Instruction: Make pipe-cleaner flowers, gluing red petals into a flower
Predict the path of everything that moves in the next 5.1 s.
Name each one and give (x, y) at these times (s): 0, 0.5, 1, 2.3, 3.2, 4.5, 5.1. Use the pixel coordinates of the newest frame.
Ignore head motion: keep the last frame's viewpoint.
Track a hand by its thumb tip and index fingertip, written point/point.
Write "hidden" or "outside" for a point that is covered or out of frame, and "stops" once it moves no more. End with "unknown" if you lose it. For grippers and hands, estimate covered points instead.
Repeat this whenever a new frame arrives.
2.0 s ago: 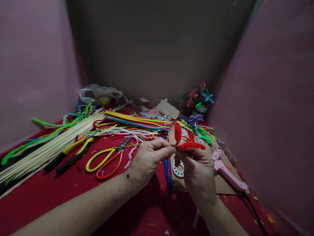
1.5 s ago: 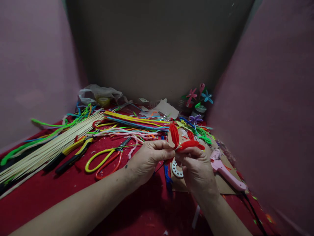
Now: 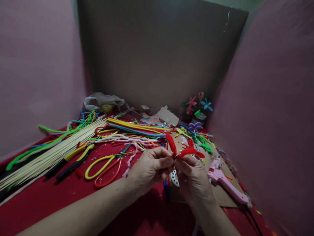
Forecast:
red pipe-cleaner flower: (177, 151) (178, 153) (179, 149) (167, 139) (166, 137) (171, 142) (160, 133)
pink hot glue gun: (223, 180) (223, 180) (223, 180) (223, 180) (223, 180) (220, 174) (232, 160)
red pipe-cleaner petal: (190, 143) (190, 143) (190, 143) (191, 143) (194, 132) (180, 150) (171, 140)
left hand: (174, 159)/(169, 161) (176, 159)/(173, 162) (177, 158)/(177, 166) (168, 149)/(167, 153) (168, 148)/(168, 148) (170, 152)/(170, 158) (160, 141)/(161, 146)
right hand: (176, 162)/(179, 158) (176, 161)/(176, 159) (176, 159)/(178, 156) (192, 145)/(188, 142) (189, 139)/(190, 140) (229, 185)/(225, 166) (222, 172)/(216, 170)

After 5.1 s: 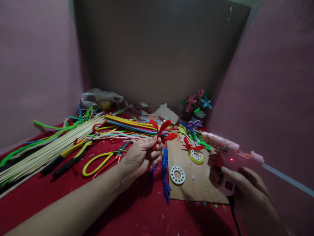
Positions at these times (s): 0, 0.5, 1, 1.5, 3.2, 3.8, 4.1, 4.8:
red pipe-cleaner flower: (159, 130) (150, 125) (152, 128) (153, 128) (155, 129) stops
pink hot glue gun: (232, 157) (185, 146) (183, 147) (183, 149) (186, 152) (188, 150) (186, 152) hidden
red pipe-cleaner petal: (171, 137) (160, 130) (162, 133) (161, 134) (163, 135) stops
left hand: (159, 138)/(161, 142) (150, 131)/(151, 135) (152, 134)/(154, 138) (153, 135)/(155, 140) (155, 135)/(157, 141) stops
right hand: (222, 169)/(216, 167) (178, 154)/(174, 142) (178, 154)/(173, 140) (178, 155)/(173, 141) (181, 161)/(175, 148) (182, 158)/(177, 145) (180, 165)/(177, 157) unknown

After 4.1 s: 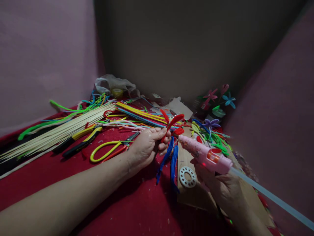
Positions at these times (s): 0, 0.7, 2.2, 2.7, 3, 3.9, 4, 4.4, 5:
red pipe-cleaner flower: (169, 122) (170, 122) (188, 142) (196, 149) (197, 151) (200, 150) (201, 149) (198, 147) (193, 138)
pink hot glue gun: (208, 156) hidden (303, 233) stops
red pipe-cleaner petal: (178, 131) (179, 132) (207, 156) (217, 164) (214, 161) (217, 159) (218, 159) (214, 157) hidden
left hand: (169, 130)/(170, 136) (169, 131)/(171, 136) (188, 151)/(189, 162) (196, 158)/(199, 169) (199, 161)/(205, 171) (194, 161)/(200, 168) (193, 163)/(200, 166) (186, 163)/(193, 162) (187, 148)/(188, 160)

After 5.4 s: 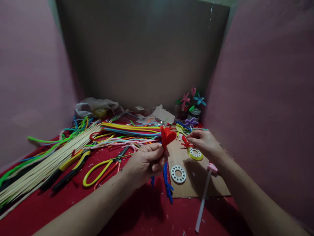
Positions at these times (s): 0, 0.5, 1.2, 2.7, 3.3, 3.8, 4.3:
red pipe-cleaner flower: (166, 137) (172, 142) (171, 143) (165, 140) (167, 142) (161, 136) (161, 135)
red pipe-cleaner petal: (185, 140) hidden hidden (171, 165) (174, 140) (172, 139) (172, 138)
red pipe-cleaner petal: (195, 145) (195, 145) (195, 145) (195, 145) (195, 145) (184, 142) (188, 145)
left hand: (165, 148)/(166, 156) (171, 153)/(168, 164) (169, 153)/(167, 162) (166, 149)/(168, 153) (166, 153)/(170, 156) (162, 147)/(163, 149) (161, 146)/(163, 149)
right hand: (186, 140)/(187, 141) (175, 143)/(174, 140) (175, 141)/(175, 143) (166, 159)/(167, 161) (171, 148)/(171, 153) (189, 145)/(187, 145) (201, 143)/(194, 136)

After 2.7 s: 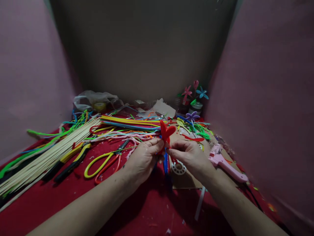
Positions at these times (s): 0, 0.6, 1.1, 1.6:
red pipe-cleaner petal: (172, 157) (175, 133) (174, 132) (174, 131)
red pipe-cleaner petal: (195, 139) (195, 139) (185, 136) (189, 139)
left hand: (167, 142)/(169, 146) (167, 146)/(171, 149) (163, 140)/(164, 142) (162, 139)/(164, 142)
right hand: (167, 152)/(168, 153) (172, 142)/(172, 146) (190, 138)/(188, 139) (202, 137)/(196, 129)

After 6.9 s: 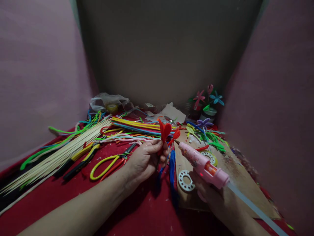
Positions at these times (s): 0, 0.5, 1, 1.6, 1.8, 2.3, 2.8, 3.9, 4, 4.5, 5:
red pipe-cleaner flower: (164, 131) (164, 130) (165, 130) (172, 137) (176, 141) (175, 140) (175, 142) (178, 152) (177, 152) (178, 158) (186, 146)
pink hot glue gun: (205, 167) (205, 168) (242, 170) (266, 195) stops
red pipe-cleaner petal: (176, 136) (176, 135) (178, 135) (191, 143) (197, 146) (205, 140) (200, 143) (191, 159) (192, 160) (194, 163) (199, 149)
left hand: (164, 143)/(165, 148) (164, 143)/(166, 148) (165, 144)/(166, 147) (173, 153)/(174, 160) (175, 155)/(177, 169) (175, 157)/(181, 165) (173, 158)/(173, 155) (176, 165)/(177, 161) (177, 168)/(180, 161) (177, 171)/(179, 162) (180, 160)/(176, 159)
right hand: (193, 172)/(187, 148) (192, 174)/(186, 150) (236, 176)/(233, 168) (195, 164)/(189, 158) (183, 162)/(181, 166) (191, 156)/(188, 159) (184, 163)/(185, 166) (173, 170)/(178, 169) (175, 172)/(179, 169) (177, 170)/(175, 165) (181, 162)/(180, 151)

